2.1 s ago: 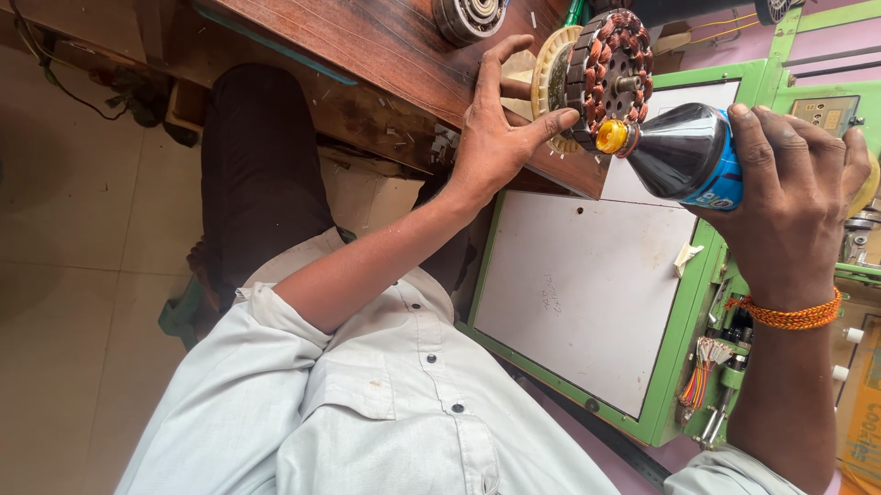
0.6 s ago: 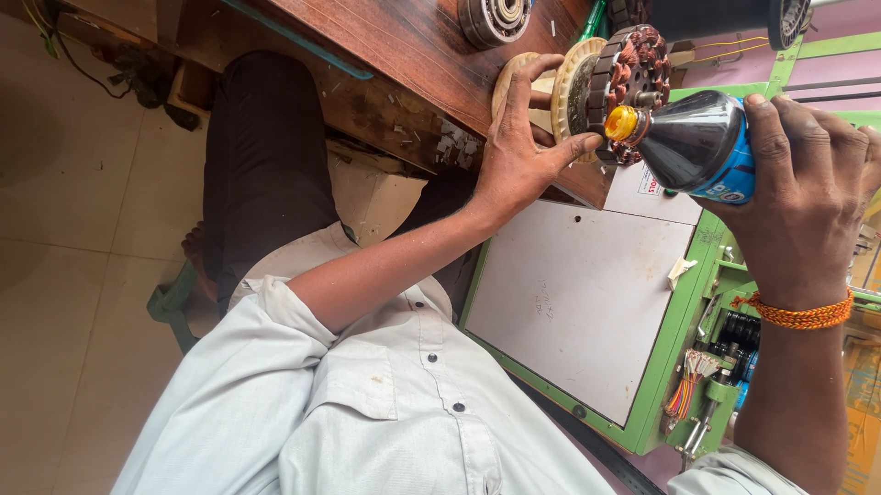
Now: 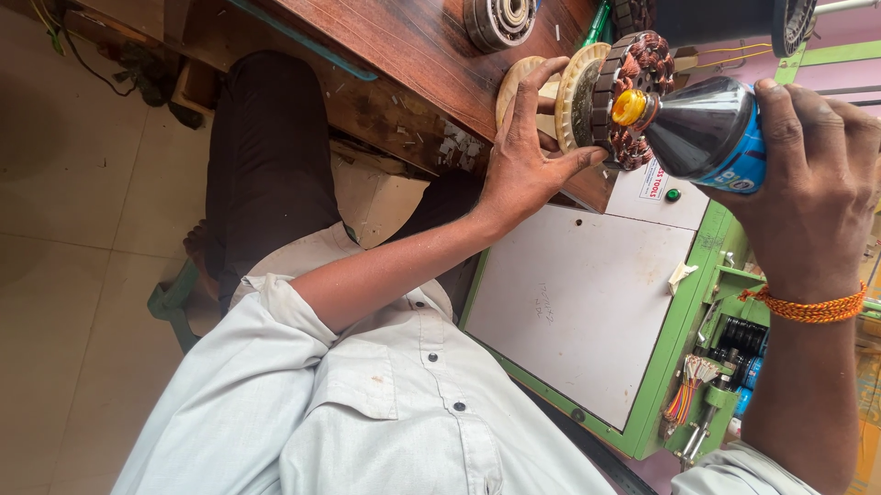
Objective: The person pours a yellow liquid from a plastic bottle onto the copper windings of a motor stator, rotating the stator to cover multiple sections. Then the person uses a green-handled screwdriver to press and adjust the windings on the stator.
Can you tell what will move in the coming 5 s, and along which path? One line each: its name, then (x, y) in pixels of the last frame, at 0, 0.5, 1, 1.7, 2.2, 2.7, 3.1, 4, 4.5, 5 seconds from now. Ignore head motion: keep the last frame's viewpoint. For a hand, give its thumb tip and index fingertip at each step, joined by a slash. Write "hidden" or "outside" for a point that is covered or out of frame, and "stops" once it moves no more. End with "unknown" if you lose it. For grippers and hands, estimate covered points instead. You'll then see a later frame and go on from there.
plastic bottle with blue label: (743, 135) (754, 112) (760, 85) (755, 67) (745, 90) (731, 119) (729, 157) (707, 184) (698, 200) (693, 211)
motor stator with copper windings: (633, 99) (633, 100) (629, 101) (623, 103) (616, 99) (614, 98) (624, 96) stops
left hand: (606, 160)/(560, 63) (609, 166)/(562, 66) (607, 172)/(560, 70) (593, 169)/(549, 70) (571, 159)/(529, 57) (551, 131)/(508, 50) (561, 153)/(506, 43) (544, 162)/(541, 64) (556, 161)/(560, 74) (547, 149)/(541, 80)
right hand: (715, 181)/(777, 117) (715, 158)/(784, 83) (721, 133)/(794, 57) (715, 125)/(787, 48) (691, 140)/(765, 42) (678, 167)/(757, 69) (675, 197)/(754, 96) (664, 212)/(725, 164) (653, 228)/(708, 182) (656, 234)/(705, 194)

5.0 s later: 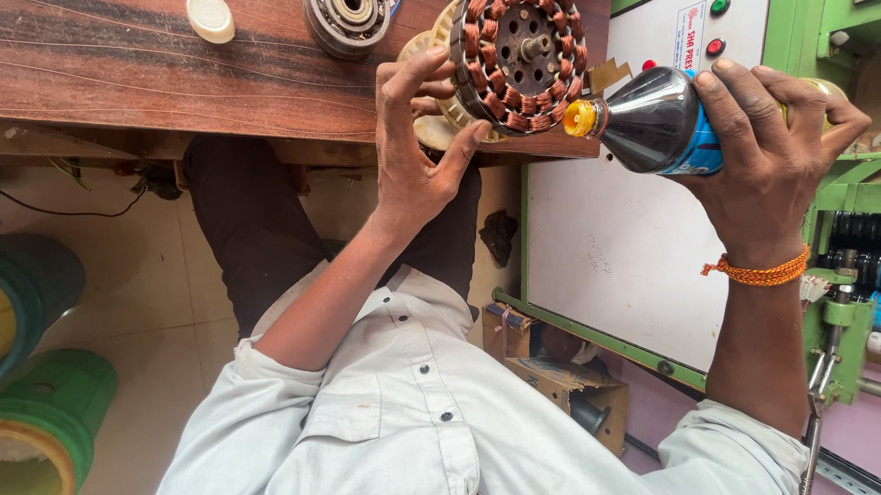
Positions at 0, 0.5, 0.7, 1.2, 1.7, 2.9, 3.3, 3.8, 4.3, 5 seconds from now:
plastic bottle with blue label: (702, 122) (700, 127) (698, 130) (700, 130) (698, 132) (684, 105) (682, 84) (663, 82) (636, 182) (645, 110)
left hand: (487, 125)/(435, 64) (508, 136)/(425, 62) (506, 136)/(440, 69) (513, 157)/(434, 79) (518, 172)/(467, 107) (519, 174)/(491, 104) (519, 173)/(486, 104) (505, 162)/(464, 93) (427, 131)/(371, 86) (230, 94)/(208, 58)
right hand: (667, 162)/(707, 99) (666, 167)/(712, 101) (665, 170)/(712, 103) (674, 171)/(719, 103) (677, 175)/(723, 102) (676, 151)/(730, 59) (681, 134)/(732, 40) (643, 137)/(696, 22) (593, 200)/(653, 139) (577, 124)/(636, 98)

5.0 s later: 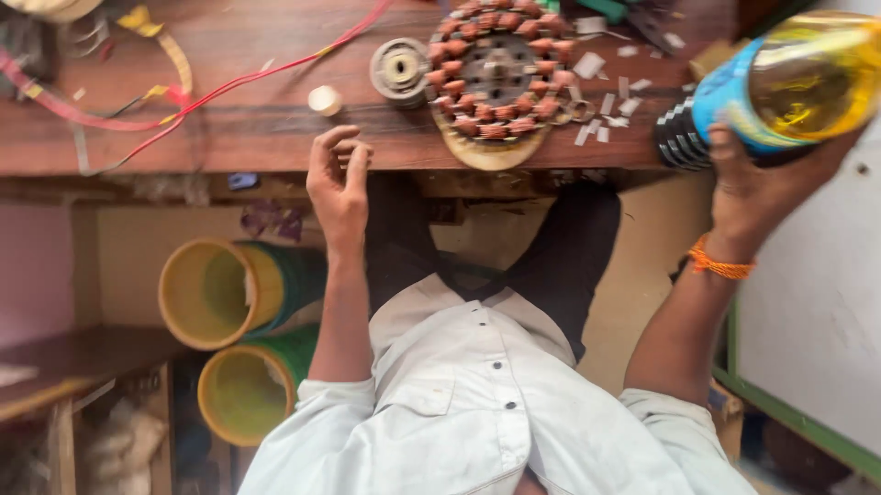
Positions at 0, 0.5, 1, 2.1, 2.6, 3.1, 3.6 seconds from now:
plastic bottle with blue label: (754, 99) (745, 83) (731, 79) stops
white bottle cap: (325, 100) (325, 100) (306, 130) outside outside outside (854, 7)
left hand: (363, 145)/(350, 123) (317, 111)/(302, 76) (325, 149)/(306, 108) (546, 237)/(532, 169) (489, 226)/(458, 173) (508, 242)/(478, 187) (535, 267)/(513, 199)
right hand: (720, 132)/(841, 84) (711, 133)/(823, 107) (568, 250)/(564, 237) outside outside outside (781, 64)/outside

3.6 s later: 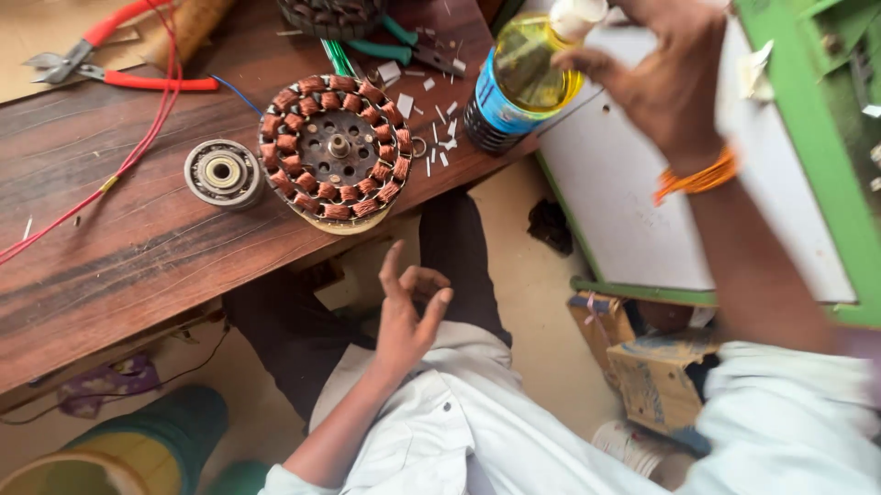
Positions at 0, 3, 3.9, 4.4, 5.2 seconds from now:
green-handled screwdriver: (339, 60) (339, 60) (339, 60) (384, 46) (491, 138)
left hand: (445, 291)/(395, 242) (460, 272)/(426, 228) (375, 315)/(369, 291) (359, 282)/(349, 258) (392, 212)/(357, 149)
right hand: (553, 65)/(592, 2) (851, 291)/(856, 291) (343, 83)/(341, 63) (389, 74)/(380, 34) (465, 153)/(489, 96)

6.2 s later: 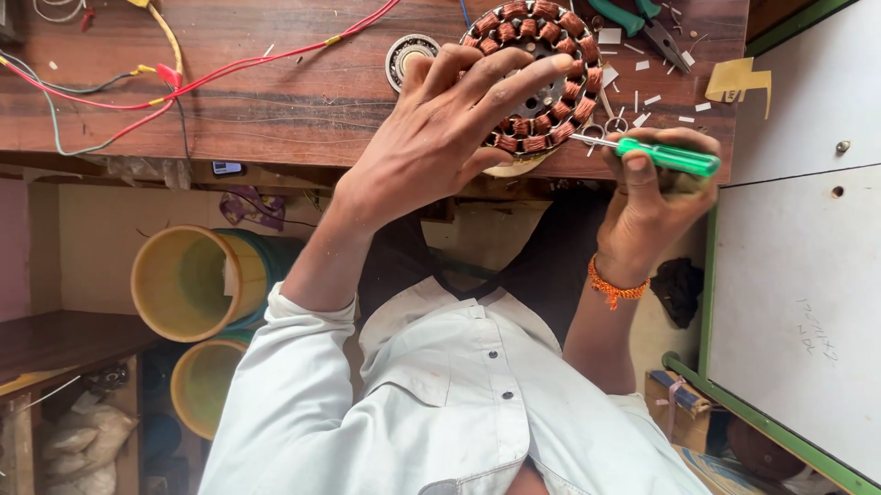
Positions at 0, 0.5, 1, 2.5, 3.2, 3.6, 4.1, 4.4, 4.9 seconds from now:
green-handled screwdriver: (644, 153) (645, 160) (636, 151) (638, 170) (645, 159) (622, 180) (656, 164) (660, 159) (645, 167)
left hand: (504, 160)/(548, 72) (526, 176)/(563, 70) (535, 175)/(556, 26) (520, 165)/(567, 78) (516, 144)/(553, 32) (521, 137)/(559, 42) (507, 132)/(577, 78) (507, 154)/(573, 78) (521, 160)/(573, 72)
right hand: (637, 152)/(666, 137) (638, 164)/(692, 151) (627, 149)/(665, 144) (645, 172)/(665, 163) (635, 161)/(661, 151) (610, 180)/(641, 176) (660, 163)/(680, 149) (664, 170)/(679, 156) (641, 176)/(661, 162)

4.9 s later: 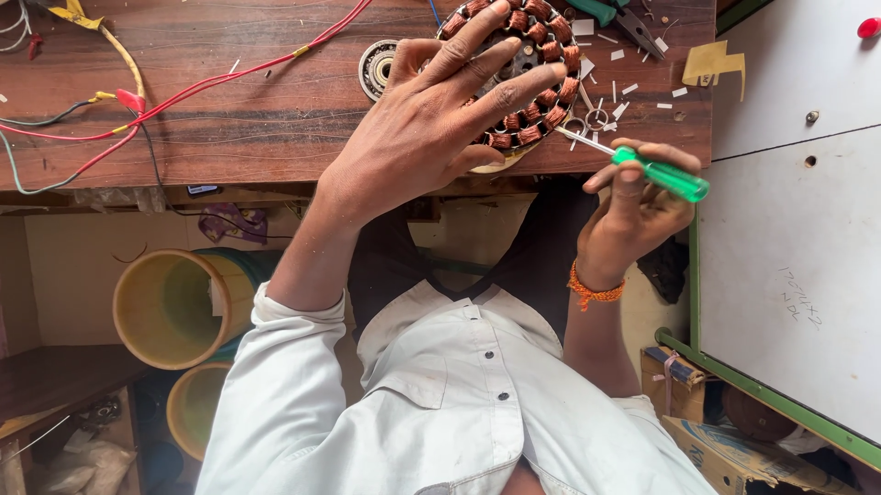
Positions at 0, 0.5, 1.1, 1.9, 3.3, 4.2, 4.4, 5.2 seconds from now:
green-handled screwdriver: (635, 162) (630, 180) (599, 177) (610, 174) (568, 154) (627, 163) (609, 179) (621, 157)
left hand: (506, 159)/(553, 69) (519, 148)/(554, 50) (522, 156)/(542, 30) (489, 146)/(532, 39) (469, 145)/(530, 38) (512, 156)/(561, 71) (526, 159)/(564, 49) (514, 131)/(562, 38)
right hand: (627, 166)/(645, 150) (627, 181)/(645, 172) (601, 187)/(613, 171) (602, 184)/(620, 169) (571, 167)/(577, 146) (629, 167)/(634, 150) (596, 179)/(613, 162) (611, 153)/(621, 138)

